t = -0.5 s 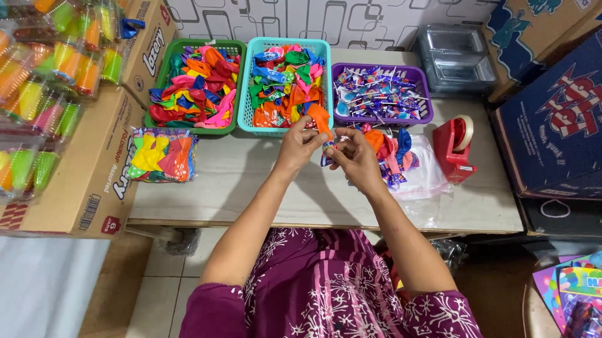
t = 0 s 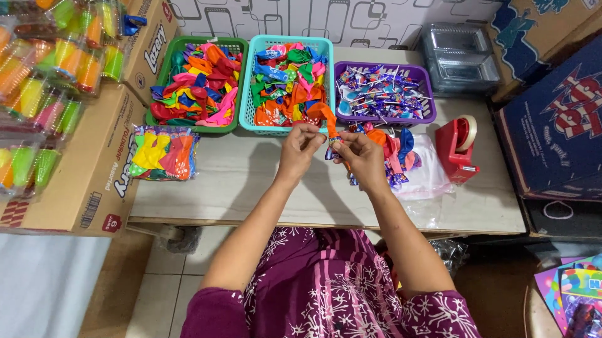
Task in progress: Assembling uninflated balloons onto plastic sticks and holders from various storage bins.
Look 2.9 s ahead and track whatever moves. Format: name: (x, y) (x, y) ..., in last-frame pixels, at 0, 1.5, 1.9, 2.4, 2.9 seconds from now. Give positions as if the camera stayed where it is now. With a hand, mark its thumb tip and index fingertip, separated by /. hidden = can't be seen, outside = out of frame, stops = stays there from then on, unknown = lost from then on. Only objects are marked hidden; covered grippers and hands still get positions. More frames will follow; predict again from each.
orange balloon with wrapped lollipop stick: (328, 123) (357, 130) (362, 133) (368, 152) (388, 146)
left hand: (322, 138)/(317, 129) (349, 152)/(347, 144) (353, 155)/(351, 149) (354, 173)/(353, 171) (375, 164)/(376, 158)
right hand: (336, 144)/(339, 135) (359, 148)/(359, 145) (366, 146)/(370, 147) (367, 173)/(367, 177) (394, 166)/(395, 161)

